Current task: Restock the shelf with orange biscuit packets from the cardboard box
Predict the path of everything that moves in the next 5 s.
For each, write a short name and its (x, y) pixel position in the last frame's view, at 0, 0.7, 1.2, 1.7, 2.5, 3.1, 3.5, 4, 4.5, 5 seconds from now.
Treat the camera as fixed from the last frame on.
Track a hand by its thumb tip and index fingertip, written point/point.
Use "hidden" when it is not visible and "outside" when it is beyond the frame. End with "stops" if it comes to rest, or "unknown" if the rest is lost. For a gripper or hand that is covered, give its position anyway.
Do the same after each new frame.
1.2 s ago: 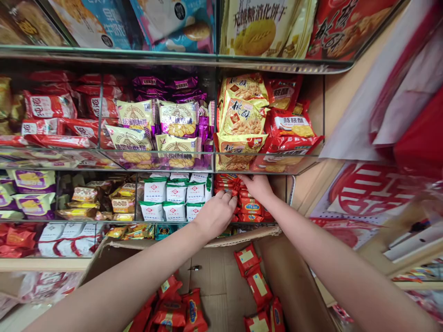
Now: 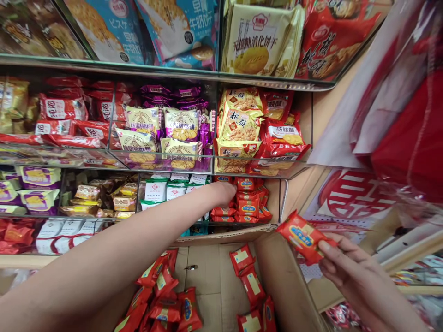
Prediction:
orange biscuit packet: (303, 237) (222, 296) (254, 209) (243, 205) (247, 204) (236, 197) (241, 204) (267, 219) (230, 228) (232, 233)
left hand: (226, 209)/(231, 195) (221, 209)/(228, 200) (222, 209)/(230, 200) (221, 207)/(228, 201) (221, 204)/(219, 206) (219, 206)/(218, 208) (231, 208)/(226, 189) (239, 207)/(241, 190) (229, 239)/(226, 204) (234, 228)/(223, 213)
right hand: (323, 241)/(324, 239) (244, 305)/(240, 305) (245, 192)/(240, 192) (227, 191)/(227, 187) (242, 183)/(241, 181) (225, 180)/(227, 183) (233, 181)/(233, 182) (263, 189)/(259, 196) (240, 236)/(242, 210) (243, 245)/(236, 234)

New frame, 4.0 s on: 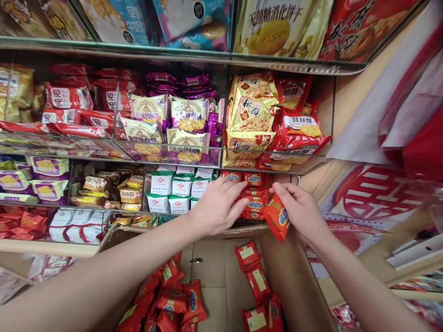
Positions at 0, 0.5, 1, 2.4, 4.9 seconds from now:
orange biscuit packet: (277, 217) (238, 224) (240, 230) (230, 206) hidden
left hand: (248, 203)/(250, 185) (237, 236)/(233, 200) (243, 224)/(230, 209) (222, 228)/(227, 225) (215, 240)/(222, 235)
right hand: (274, 185)/(268, 192) (249, 233)/(251, 206) (252, 243)/(245, 230) (234, 204)/(237, 198) (224, 173)/(220, 175)

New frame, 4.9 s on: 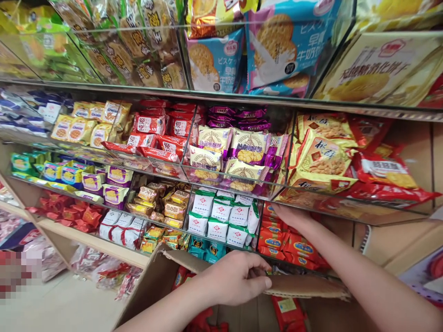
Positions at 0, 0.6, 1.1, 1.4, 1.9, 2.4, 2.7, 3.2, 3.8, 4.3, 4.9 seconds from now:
orange biscuit packet: (288, 309) (288, 309) (280, 320) (274, 330) outside (270, 272) (266, 251) (270, 251) hidden hidden hidden
left hand: (271, 284)/(274, 277) (272, 280)/(274, 275) (274, 284)/(276, 277) (275, 287)/(275, 278) (268, 262)/(271, 269) (266, 255)/(263, 253) (263, 244)/(255, 237) (271, 248)/(262, 233) (277, 257)/(272, 250) (280, 268)/(272, 260) (273, 267)/(270, 262)
right hand: (270, 199)/(263, 200) outside unknown

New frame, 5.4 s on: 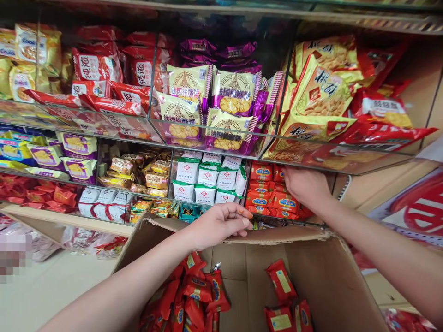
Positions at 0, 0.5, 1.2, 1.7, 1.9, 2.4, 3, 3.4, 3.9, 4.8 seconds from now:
orange biscuit packet: (217, 290) (217, 290) (217, 290) (223, 289) (226, 288) (234, 286) (290, 207) (285, 215) (281, 210) (282, 189)
left hand: (255, 222)/(252, 219) (254, 221)/(250, 219) (247, 228)/(251, 226) (224, 310)/(226, 285) unknown
right hand: (284, 169)/(285, 167) (273, 164)/(269, 159) (281, 194)/(272, 195) (290, 236)/(281, 225) (293, 238)/(283, 226) (293, 239)/(283, 225) (306, 203)/(302, 211) (304, 212)/(297, 213) (290, 222)/(287, 211) (295, 214)/(286, 213)

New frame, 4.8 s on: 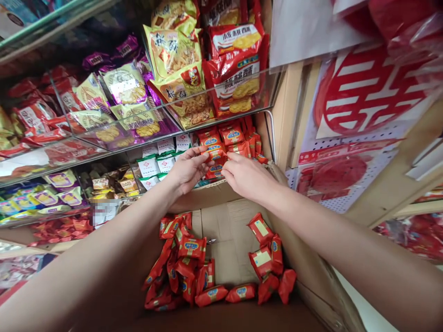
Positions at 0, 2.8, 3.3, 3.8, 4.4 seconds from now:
orange biscuit packet: (192, 247) (192, 247) (199, 244) (207, 241) (216, 171)
left hand: (209, 155)/(207, 149) (201, 178)/(205, 170) unknown
right hand: (224, 169)/(225, 172) (225, 174)/(228, 182) (222, 177)/(223, 185) (220, 175)/(219, 183) (194, 168)/(197, 158)

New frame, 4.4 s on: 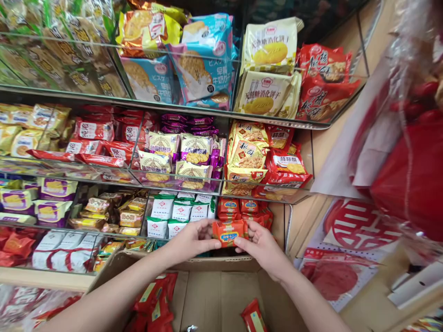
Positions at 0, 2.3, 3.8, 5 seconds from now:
orange biscuit packet: hidden outside hidden (232, 238)
right hand: (233, 239)/(232, 225) (264, 283)/(262, 264) (256, 279)/(248, 261) (265, 281)/(261, 255)

